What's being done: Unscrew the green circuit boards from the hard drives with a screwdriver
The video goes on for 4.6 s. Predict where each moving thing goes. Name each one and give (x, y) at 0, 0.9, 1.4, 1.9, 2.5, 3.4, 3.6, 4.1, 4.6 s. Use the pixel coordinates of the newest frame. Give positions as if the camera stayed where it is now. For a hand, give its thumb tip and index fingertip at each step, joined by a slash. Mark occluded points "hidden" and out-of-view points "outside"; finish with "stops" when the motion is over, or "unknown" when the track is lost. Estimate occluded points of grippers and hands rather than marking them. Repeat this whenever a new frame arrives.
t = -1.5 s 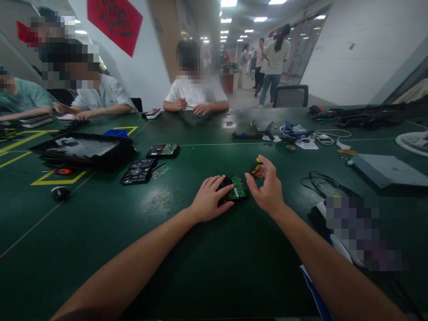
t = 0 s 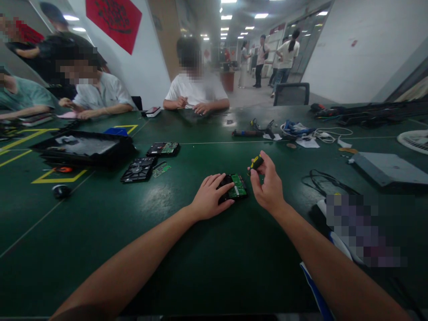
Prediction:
black and yellow screwdriver: (256, 164) (256, 165) (255, 166) (255, 166) (256, 167) (255, 166) (255, 166) (259, 171) (261, 176)
right hand: (252, 173)/(261, 152) (251, 174)/(259, 153) (249, 174)/(259, 154) (249, 175)/(259, 154) (249, 175)/(260, 154) (249, 175)/(260, 154) (250, 175)/(259, 155) (248, 174)/(261, 157) (259, 176)/(258, 172)

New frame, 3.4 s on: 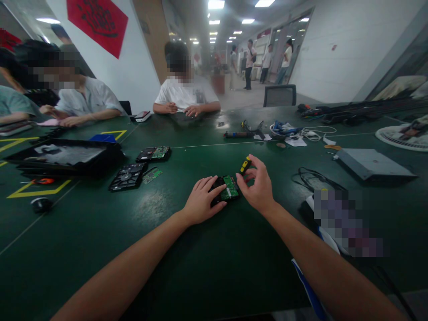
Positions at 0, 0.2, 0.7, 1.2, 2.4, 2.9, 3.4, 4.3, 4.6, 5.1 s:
black and yellow screwdriver: (245, 166) (245, 166) (249, 171) (253, 176) (260, 178) hidden hidden hidden hidden (258, 170)
black hard drive with green circuit board: (223, 189) (224, 189) (223, 189) (222, 188) (198, 199) (207, 201) (224, 194) (221, 191) stops
left hand: (224, 203)/(227, 185) (224, 203)/(226, 186) (224, 203)/(226, 185) (225, 204)/(226, 184) (184, 213)/(206, 183) (196, 217)/(216, 181) (216, 205)/(225, 180) (230, 213)/(233, 198) stops
right hand: (239, 175)/(249, 155) (240, 175)/(248, 155) (239, 175)/(249, 157) (251, 176)/(250, 171) (254, 177)/(255, 178) (254, 178)/(256, 179) (255, 178)/(255, 180) (240, 184)/(240, 187) (242, 186)/(240, 187) (254, 170)/(250, 162)

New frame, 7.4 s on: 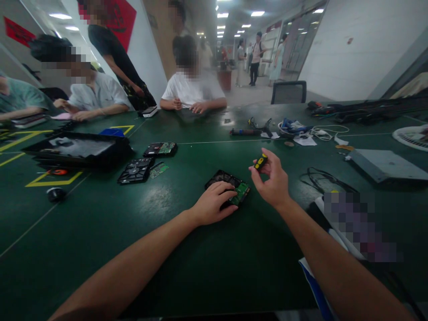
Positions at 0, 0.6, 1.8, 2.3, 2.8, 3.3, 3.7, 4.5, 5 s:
left hand: (236, 208)/(240, 195) (236, 208)/(240, 195) (236, 207)/(238, 188) (236, 207)/(237, 184) (236, 207)/(237, 188) (236, 207)/(237, 192) stops
right hand: (252, 170)/(262, 148) (251, 170)/(259, 148) (255, 168)/(261, 149) (254, 169)/(263, 149) (255, 169)/(262, 148) (251, 168)/(262, 148) (265, 159)/(259, 154) (267, 154)/(255, 155) (268, 152)/(253, 158)

